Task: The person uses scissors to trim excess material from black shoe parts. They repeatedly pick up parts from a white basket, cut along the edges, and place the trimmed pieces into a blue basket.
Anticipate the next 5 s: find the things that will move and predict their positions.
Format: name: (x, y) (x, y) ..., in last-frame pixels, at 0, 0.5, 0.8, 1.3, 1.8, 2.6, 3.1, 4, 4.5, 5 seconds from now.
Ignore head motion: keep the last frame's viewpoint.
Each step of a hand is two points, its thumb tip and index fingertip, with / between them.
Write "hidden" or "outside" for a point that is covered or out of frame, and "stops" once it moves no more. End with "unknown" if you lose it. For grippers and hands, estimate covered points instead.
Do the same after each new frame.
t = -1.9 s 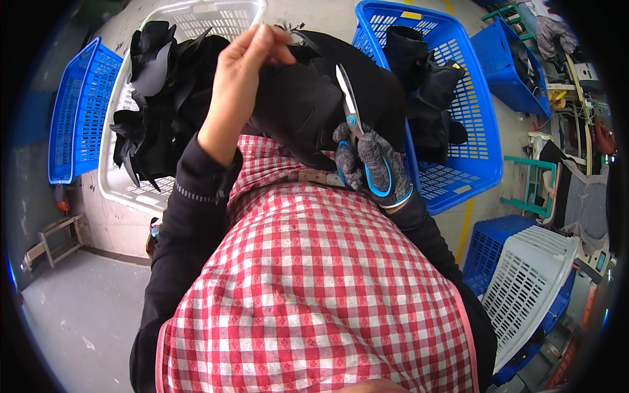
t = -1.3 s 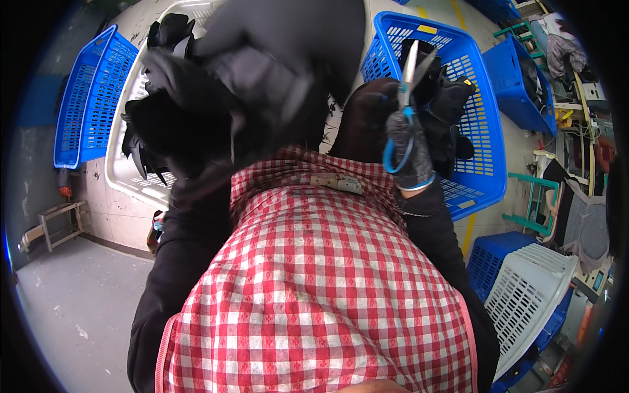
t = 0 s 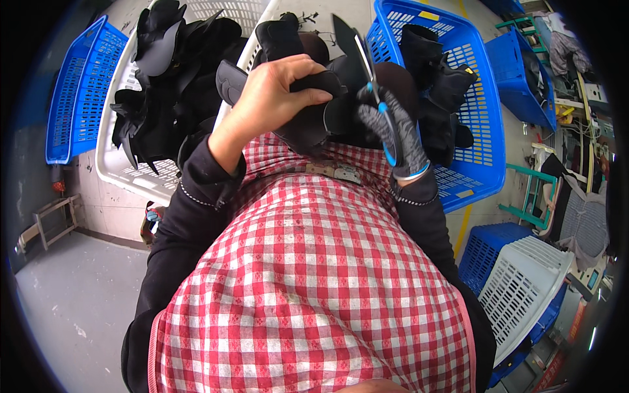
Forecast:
blue-handled scissors: (374, 88) (350, 111) (349, 107) (395, 96) (345, 112) (348, 110) (361, 122) (369, 113) (372, 104) (368, 103)
black shoe upper: (310, 98) (303, 98) (301, 96) (298, 90) (292, 81) (298, 79) (303, 85) (310, 86) stops
left hand: (324, 98)/(323, 76) (321, 88)/(319, 73) (326, 91)/(320, 74) (312, 83)/(317, 66) (308, 84)/(286, 63) (313, 92)/(294, 68) (318, 102)/(313, 65) unknown
right hand: (359, 104)/(360, 85) (334, 138)/(335, 110) (334, 132)/(336, 110) (375, 124)/(368, 106) (338, 133)/(334, 109) (344, 135)/(337, 112) (361, 148)/(349, 131) (367, 137)/(361, 111) (365, 127)/(362, 106) (364, 128)/(359, 112)

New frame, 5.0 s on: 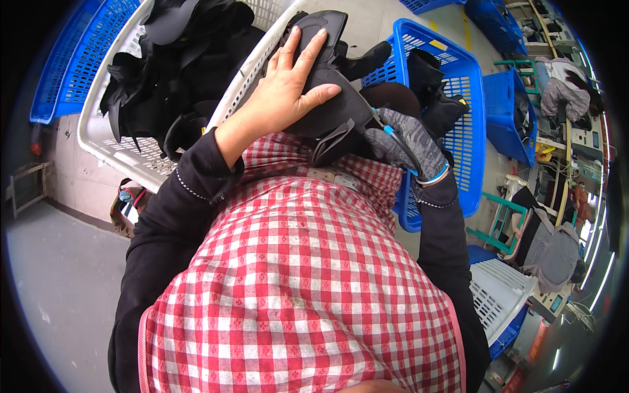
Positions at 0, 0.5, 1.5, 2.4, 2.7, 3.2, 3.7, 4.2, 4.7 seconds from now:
blue-handled scissors: (377, 117) (378, 118) (379, 113) (385, 80) (388, 76) (370, 147) (362, 132) (357, 124) (358, 121)
black shoe upper: (329, 88) (332, 89) hidden (331, 88) (332, 78) (301, 45) (328, 67) (318, 56) (318, 56)
right hand: (370, 140)/(365, 124) (370, 136)/(367, 113) (378, 132)/(378, 106) (356, 108)/(367, 88) (342, 100)/(365, 69) (388, 173)/(351, 152) (358, 161)/(349, 138) (367, 131)/(345, 129) (363, 133)/(350, 125)

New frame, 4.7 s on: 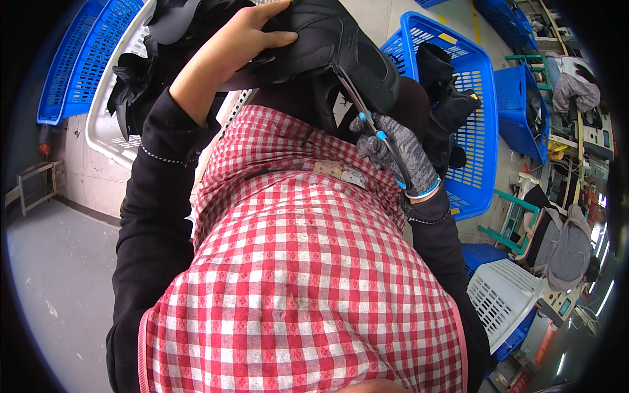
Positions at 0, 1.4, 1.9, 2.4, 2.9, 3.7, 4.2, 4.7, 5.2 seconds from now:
blue-handled scissors: (366, 116) (361, 110) (363, 121) (358, 120) (356, 124) (352, 113) (355, 112) (362, 111) (360, 109)
black shoe upper: (322, 49) (319, 49) (319, 50) (320, 48) (320, 47) (326, 48) (330, 47) (334, 48) (336, 48)
left hand: (294, 39)/(303, 7) (293, 41)/(309, 9) (291, 40)/(304, 11) (295, 38)/(305, 8) (294, 37)/(305, 8) (308, 65)/(332, 15) (298, 68)/(324, 34) (304, 56)/(323, 35) (302, 65)/(321, 39)
right hand: (370, 128)/(357, 120) (360, 130)/(356, 114) (365, 138)/(359, 118) (352, 140)/(346, 121) (362, 135)/(346, 125) (369, 116)/(343, 121) (357, 132)/(345, 125) (367, 126)/(352, 121) (365, 127)/(348, 115)

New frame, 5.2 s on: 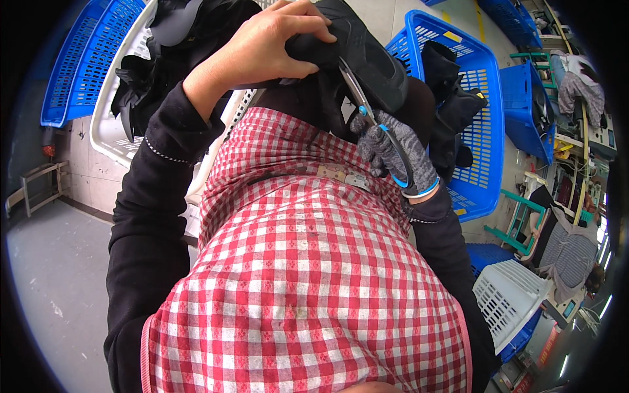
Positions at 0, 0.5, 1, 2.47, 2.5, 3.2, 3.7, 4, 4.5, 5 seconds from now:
blue-handled scissors: (366, 111) (358, 111) (369, 131) (409, 92) (411, 93) (446, 144) (452, 140) (449, 139) (443, 138) (435, 126)
black shoe upper: (340, 49) (333, 54) (340, 58) (343, 80) (345, 81) (365, 86) (366, 91) (368, 90) (362, 93) (353, 96)
left hand: (306, 67)/(325, 40) (288, 69)/(311, 50) (299, 63)/(321, 48) (388, 53)/(371, 48) (389, 50)/(375, 46) (411, 180)/(424, 126) (409, 178)/(421, 130) (409, 178)/(421, 132) (407, 180)/(417, 131) (389, 141)/(367, 165)
right hand: (371, 129)/(354, 117) (359, 139)/(352, 123) (366, 168)/(370, 132) (375, 113)/(399, 85) (373, 114)/(398, 85) (434, 147)/(431, 133) (458, 149)/(458, 136) (457, 148)/(456, 135) (444, 154)/(448, 131) (415, 149)/(425, 126)

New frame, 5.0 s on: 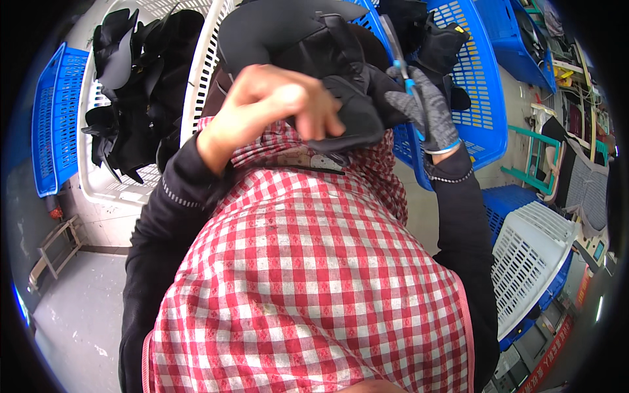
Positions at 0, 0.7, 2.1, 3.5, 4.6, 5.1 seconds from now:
blue-handled scissors: (402, 69) (443, 80) (498, 145) (342, 36) (358, 56) (355, 67)
black shoe upper: (314, 64) (337, 35) (413, 72) stops
black shoe upper: (170, 77) (170, 77) (184, 84) (262, 69) (295, 41) (295, 52)
left hand: (305, 103)/(306, 135) (266, 89)/(271, 49) (153, 90)/(146, 85) (172, 29)/(177, 21) (326, 98)/(351, 89) (325, 83)/(324, 67)
right hand: (386, 99)/(391, 72) (397, 97)/(424, 72) (476, 136)/(482, 128) (314, 71)/(325, 37) (349, 96)/(349, 76) (330, 105)/(330, 89)

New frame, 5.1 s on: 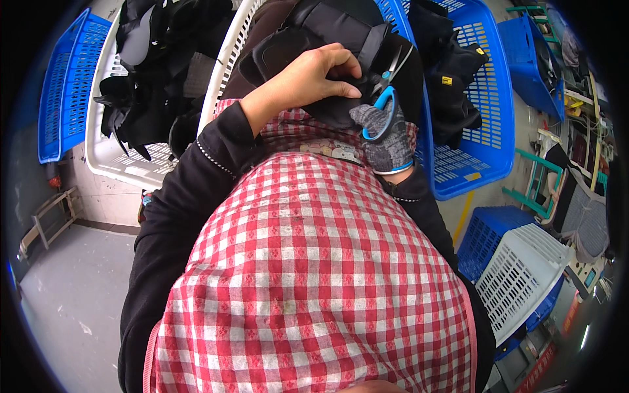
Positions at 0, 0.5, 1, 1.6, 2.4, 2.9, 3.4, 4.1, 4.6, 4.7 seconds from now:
blue-handled scissors: (386, 79) (436, 111) (433, 99) (419, 104) (471, 74) (455, 32) (368, 36) (414, 58) (408, 58) (408, 57)
black shoe upper: (329, 54) (344, 67) (345, 70) (348, 72) (343, 74) (340, 99) (351, 113) (362, 115) (361, 108) (363, 109)
left hand: (356, 90)/(357, 74) (365, 95)/(365, 88) (367, 97)/(367, 90) (365, 103)/(367, 98) (271, 81)/(254, 41) (287, 24)/(300, 10) (353, 71)/(343, 49) (352, 66)/(352, 48) (354, 51)/(356, 43) (354, 51)/(356, 44)
right hand: (356, 113)/(358, 97) (434, 126)/(437, 101) (457, 107)/(439, 86) (446, 107)/(427, 87) (459, 92)/(459, 71) (440, 30)/(429, 11) (387, 69)/(372, 55) (452, 80)/(434, 50) (443, 63)/(429, 44) (441, 62)/(431, 44)

